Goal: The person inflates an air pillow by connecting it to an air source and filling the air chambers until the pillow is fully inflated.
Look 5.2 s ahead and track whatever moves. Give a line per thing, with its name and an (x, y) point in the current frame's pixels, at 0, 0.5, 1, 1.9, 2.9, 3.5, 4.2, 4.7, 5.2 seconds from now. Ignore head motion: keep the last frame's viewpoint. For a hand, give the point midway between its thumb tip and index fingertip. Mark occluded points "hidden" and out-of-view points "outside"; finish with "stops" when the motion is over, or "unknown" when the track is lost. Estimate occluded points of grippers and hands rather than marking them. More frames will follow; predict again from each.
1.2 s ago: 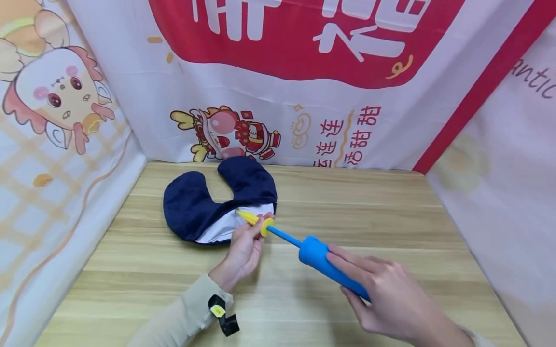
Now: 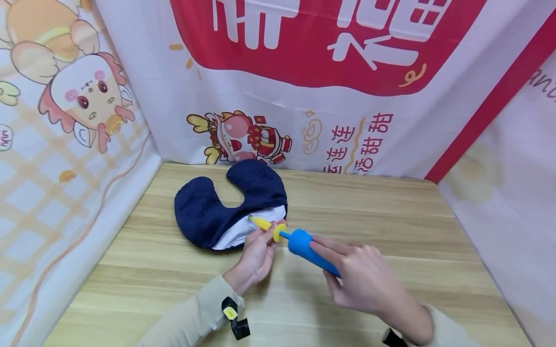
blue hand air pump with yellow nozzle: (311, 250) (324, 258) (318, 252) (339, 265) (341, 263) (294, 246) (307, 247) (304, 249) (317, 253)
left hand: (273, 221) (269, 217) (271, 218) (267, 213) (263, 208) (268, 219) (264, 213) (264, 214) (270, 216)
right hand: (312, 261) (327, 271) (320, 266) (337, 280) (346, 282) (298, 263) (309, 262) (306, 264) (319, 267)

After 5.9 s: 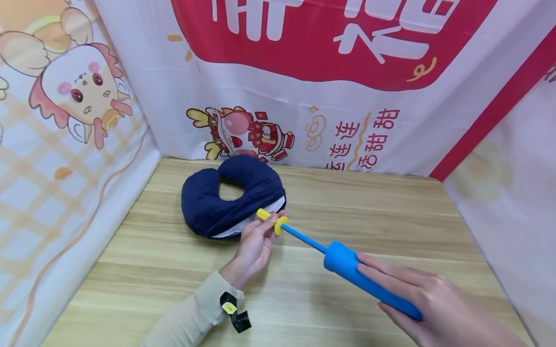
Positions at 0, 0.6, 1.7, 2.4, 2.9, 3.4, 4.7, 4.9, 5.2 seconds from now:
navy U-shaped inflatable neck pillow: (236, 209) (236, 209) (236, 209) (248, 208) (247, 204) (245, 203) (250, 204) (253, 204) (254, 205)
blue hand air pump with yellow nozzle: (350, 267) (303, 247) (307, 245) (313, 244) (314, 243) (316, 240) (334, 231) (337, 231) (339, 231)
left hand: (272, 212) (279, 219) (277, 222) (251, 218) (253, 217) (253, 215) (263, 216) (267, 219) (269, 220)
right hand: (352, 285) (306, 262) (308, 255) (314, 253) (313, 248) (300, 233) (302, 229) (308, 231) (310, 231)

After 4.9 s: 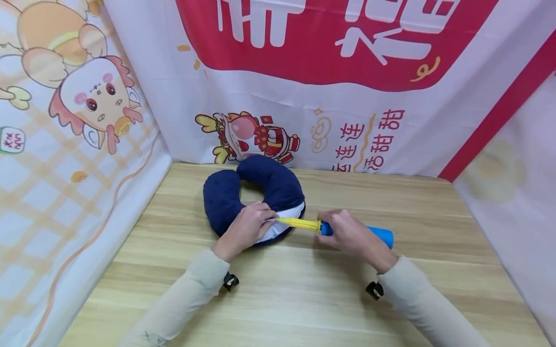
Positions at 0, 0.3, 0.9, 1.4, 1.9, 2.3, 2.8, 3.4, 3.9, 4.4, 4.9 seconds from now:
blue hand air pump with yellow nozzle: (341, 231) (344, 231) (397, 218) (386, 221) (379, 221) (377, 222) (378, 224) (375, 230) stops
right hand: (313, 232) (315, 232) (368, 215) (358, 218) (352, 219) (351, 218) (353, 213) (316, 213) (285, 221) (280, 222) (277, 222)

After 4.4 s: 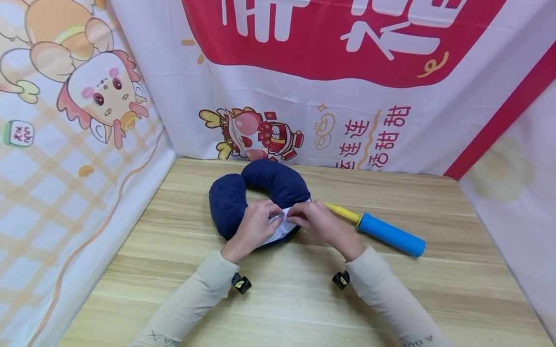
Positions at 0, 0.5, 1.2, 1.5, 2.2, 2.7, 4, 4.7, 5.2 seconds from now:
navy U-shaped inflatable neck pillow: (262, 203) (262, 204) (263, 206) (262, 206) (260, 207) (260, 207) (247, 220) (245, 208) (244, 208)
left hand: (279, 217) (278, 216) (277, 218) (278, 218) (271, 212) (281, 218) (235, 245) (254, 246) (261, 247)
right hand: (283, 220) (280, 219) (281, 218) (281, 219) (280, 220) (302, 219) (290, 211) (277, 227) (268, 227)

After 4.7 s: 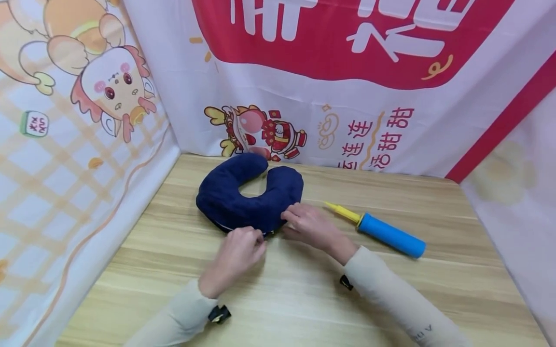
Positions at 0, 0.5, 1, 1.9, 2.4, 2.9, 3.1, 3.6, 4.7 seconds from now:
navy U-shaped inflatable neck pillow: (248, 204) (248, 204) (256, 189) (265, 193) (268, 195) (269, 195) (268, 195) (272, 196) (280, 201)
left hand: (257, 242) (264, 243) (268, 217) (262, 221) (259, 223) (246, 221) (242, 221) (253, 223) (235, 226)
right hand: (279, 224) (271, 224) (273, 207) (278, 211) (276, 218) (277, 214) (284, 216) (274, 213) (276, 222)

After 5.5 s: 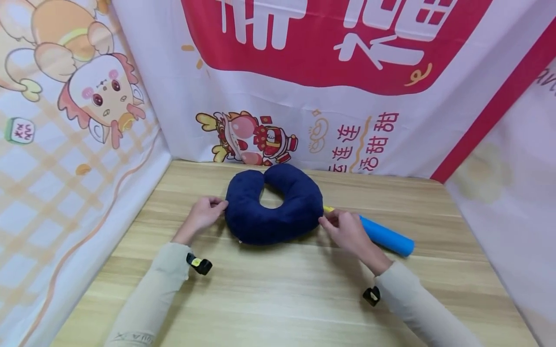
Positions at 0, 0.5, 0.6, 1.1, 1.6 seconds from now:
navy U-shaped inflatable neck pillow: (275, 214) (265, 220) stops
left hand: (223, 203) (221, 231) (214, 234) (206, 203) unknown
right hand: (315, 219) (302, 199) (302, 198) (293, 236) (297, 195)

